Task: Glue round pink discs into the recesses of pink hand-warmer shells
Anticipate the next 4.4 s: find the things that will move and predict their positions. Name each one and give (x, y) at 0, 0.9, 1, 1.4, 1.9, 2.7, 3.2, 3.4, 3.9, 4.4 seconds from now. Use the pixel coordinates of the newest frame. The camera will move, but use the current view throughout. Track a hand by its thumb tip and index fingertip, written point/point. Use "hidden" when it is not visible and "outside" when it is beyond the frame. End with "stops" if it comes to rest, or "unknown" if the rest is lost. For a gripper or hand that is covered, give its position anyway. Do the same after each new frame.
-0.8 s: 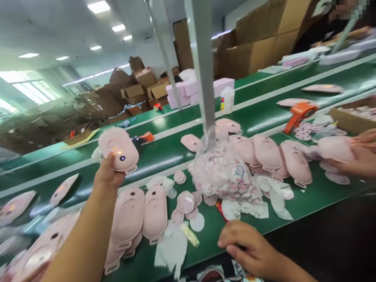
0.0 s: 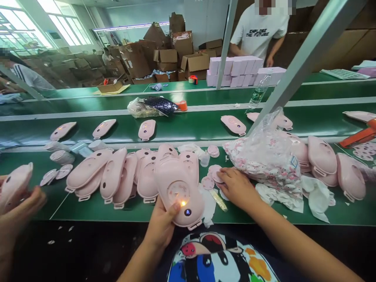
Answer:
pink hand-warmer shell: (179, 192) (192, 194) (189, 196) (175, 197) (180, 190) (190, 193) stops
small translucent glue bottle: (203, 157) (203, 157) (203, 157) (203, 158) (228, 193) (242, 215) (242, 217) (243, 217) (245, 215) (241, 211)
left hand: (179, 202)/(174, 186) (191, 202)/(186, 187) (187, 200)/(181, 186) (175, 202)/(168, 190) (182, 201)/(175, 188) (190, 217)/(188, 196) (192, 218)/(189, 195) (191, 217)/(191, 196) (195, 220)/(191, 194) (192, 207)/(187, 191)
right hand: (221, 183)/(216, 174) (203, 195)/(201, 170) (206, 184)/(210, 160) (203, 164)/(203, 154) (224, 199)/(219, 180) (246, 210)/(229, 202) (248, 212)/(229, 202) (248, 212)/(229, 203) (249, 212)/(233, 203) (244, 206)/(230, 196)

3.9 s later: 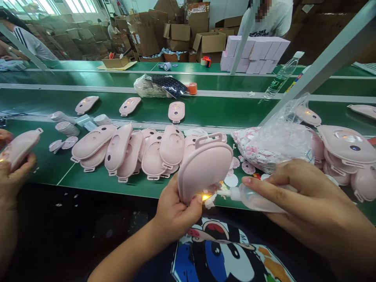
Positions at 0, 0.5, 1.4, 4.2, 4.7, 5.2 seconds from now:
pink hand-warmer shell: (204, 168) (201, 170) (167, 168) (187, 186) (208, 186) (207, 181)
small translucent glue bottle: (258, 196) (254, 191) (225, 151) (213, 142) stops
small white cartoon figure: hidden hidden hidden hidden (233, 182) (210, 188)
left hand: (200, 197)/(200, 170) (200, 183)/(194, 169) (167, 169)/(161, 163) (184, 188)/(181, 175) (206, 191)/(202, 178) (206, 194)/(202, 177)
right hand: (261, 194)/(245, 183) (255, 188)/(243, 176) (218, 157)/(219, 144) (305, 118)/(298, 122) (235, 189)/(231, 178) (215, 196)/(213, 193)

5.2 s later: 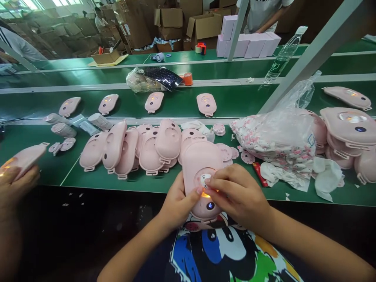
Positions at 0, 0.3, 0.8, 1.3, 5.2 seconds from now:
pink hand-warmer shell: (203, 174) (202, 172) (202, 173) (202, 174) (225, 84)
pink hand-warmer shell: (154, 102) (154, 102) (154, 102) (154, 102) (198, 129)
left hand: (201, 186)/(198, 170) (202, 185)/(199, 167) (203, 187)/(198, 171) (203, 187)/(194, 170) (191, 126)/(183, 120)
right hand: (210, 188)/(208, 186) (215, 187)/(211, 185) (214, 186)/(210, 186) (214, 184)/(218, 147) unknown

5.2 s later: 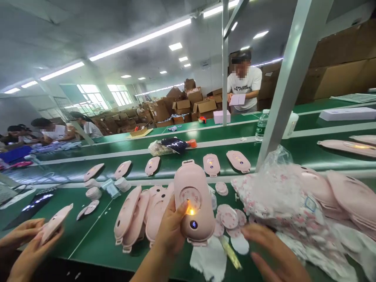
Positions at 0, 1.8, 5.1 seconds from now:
pink hand-warmer shell: (193, 202) hidden (160, 238)

